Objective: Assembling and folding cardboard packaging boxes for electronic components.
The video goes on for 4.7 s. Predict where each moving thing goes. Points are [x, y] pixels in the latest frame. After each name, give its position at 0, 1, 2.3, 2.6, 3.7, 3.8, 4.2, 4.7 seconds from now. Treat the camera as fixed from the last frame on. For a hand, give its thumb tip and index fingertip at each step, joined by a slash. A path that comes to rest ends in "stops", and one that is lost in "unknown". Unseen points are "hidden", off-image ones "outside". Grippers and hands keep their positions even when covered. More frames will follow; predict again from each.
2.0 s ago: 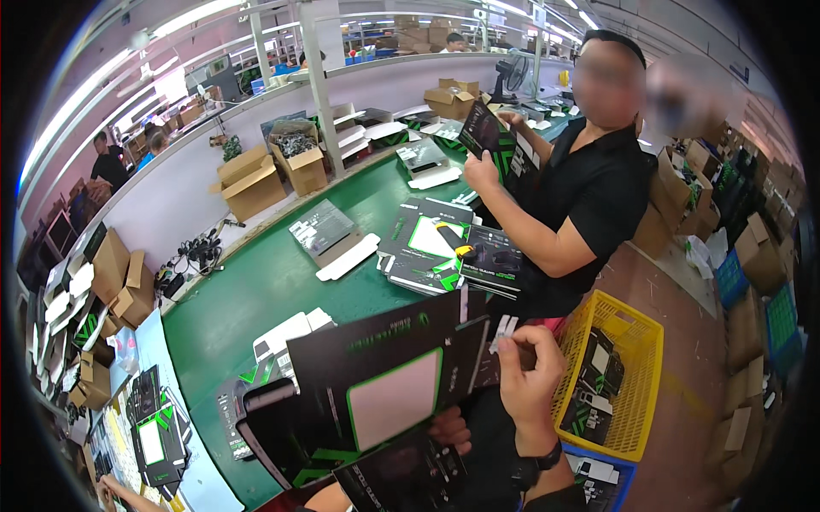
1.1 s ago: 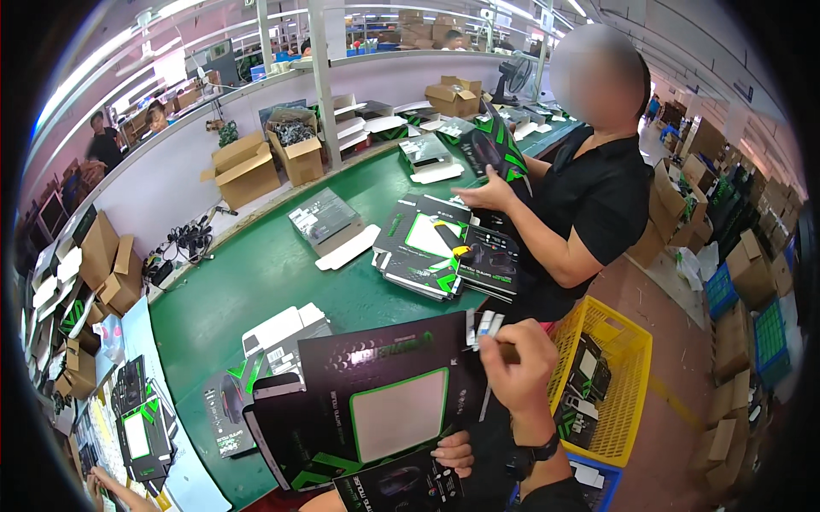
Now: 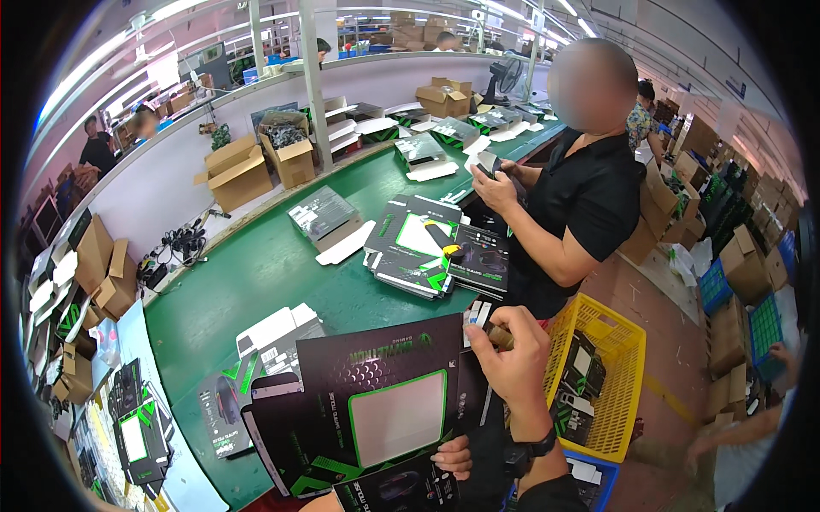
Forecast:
black and green mouse packaging box: [374, 407] [351, 407] [295, 401] [321, 400] [467, 385] [451, 406] [473, 407] [474, 399]
white adhesive backing strip: [477, 316] [480, 353] [430, 372] [465, 405] hidden hidden hidden hidden
left hand: [436, 446]/[433, 449] [432, 442]/[426, 446] [298, 384]/[310, 407] [261, 363]/[268, 356] [449, 449]/[444, 418] [433, 438]/[435, 416] [446, 444]/[451, 431] [451, 440]/[458, 417]
right hand: [472, 324]/[494, 327] [476, 359]/[487, 362] [424, 389]/[448, 378] [460, 381]/[470, 373] [469, 396]/[485, 381] [506, 375]/[523, 357] [507, 419]/[502, 411] [500, 416]/[526, 384]

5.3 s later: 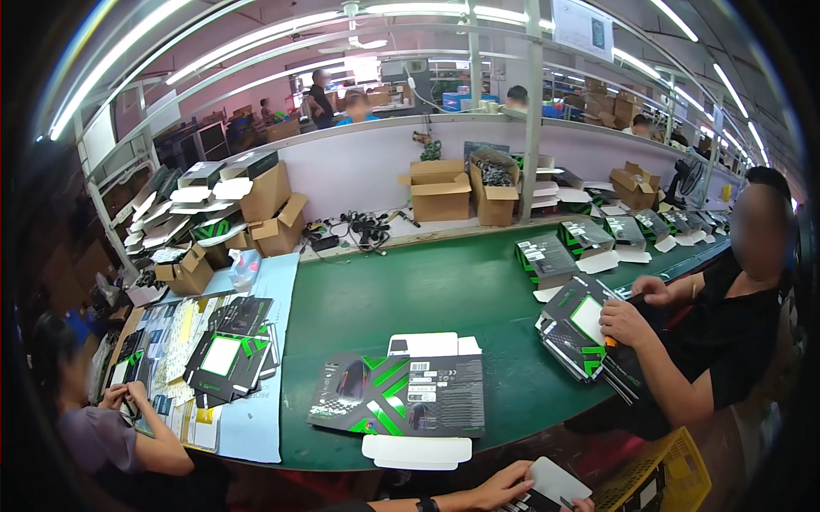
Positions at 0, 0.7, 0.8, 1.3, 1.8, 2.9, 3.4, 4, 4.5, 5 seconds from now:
black and green mouse packaging box: [545, 493] [540, 498] [539, 500] [527, 506] outside [487, 319] [510, 290] stops
black and green mouse packaging box: [400, 396] [400, 396] [400, 396] [400, 396] [400, 396] [400, 396] [400, 396] [495, 423] [534, 499] [519, 499]
left hand: [529, 483]/[529, 478] [533, 478]/[540, 466] [530, 478]/[534, 473] [521, 493]/[521, 488] [516, 497]/[515, 495] [413, 285]/[394, 261] [370, 376]/[368, 357] [412, 389]/[413, 359] [521, 492]/[521, 473] [525, 504]/[521, 484]
right hand: [563, 506]/[572, 500] [567, 495]/[568, 493] [564, 494]/[567, 494] [555, 503]/[554, 499] [542, 509]/[543, 505] [547, 503]/[543, 501] [515, 503]/[525, 497] [535, 500]/[538, 496] [580, 507]/[593, 504] [558, 497]/[576, 495]

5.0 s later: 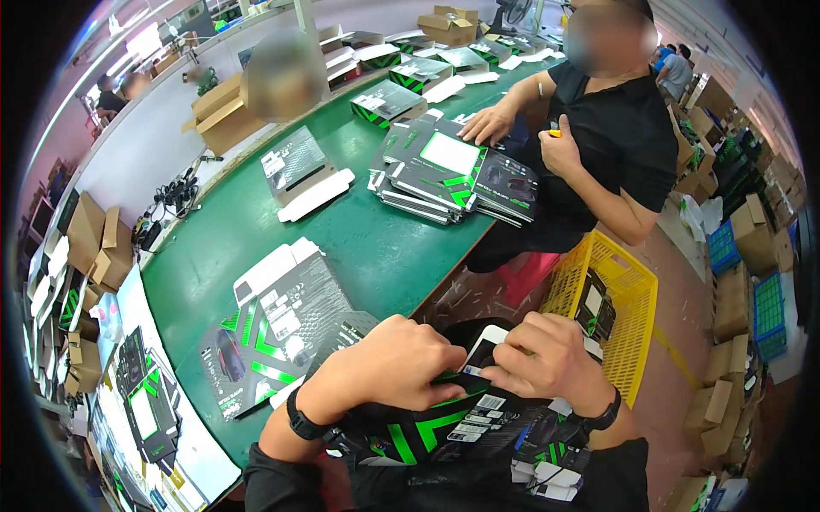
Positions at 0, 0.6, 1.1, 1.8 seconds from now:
black and green mouse packaging box: [436, 403] [443, 413] [450, 423] [486, 359]
left hand: [458, 391]/[438, 371] [461, 395]/[441, 374] [475, 408]/[457, 386] [417, 293]/[429, 297]
right hand: [490, 368]/[508, 358] [507, 360]/[507, 355] [503, 383]/[518, 370] [634, 324]/[638, 323]

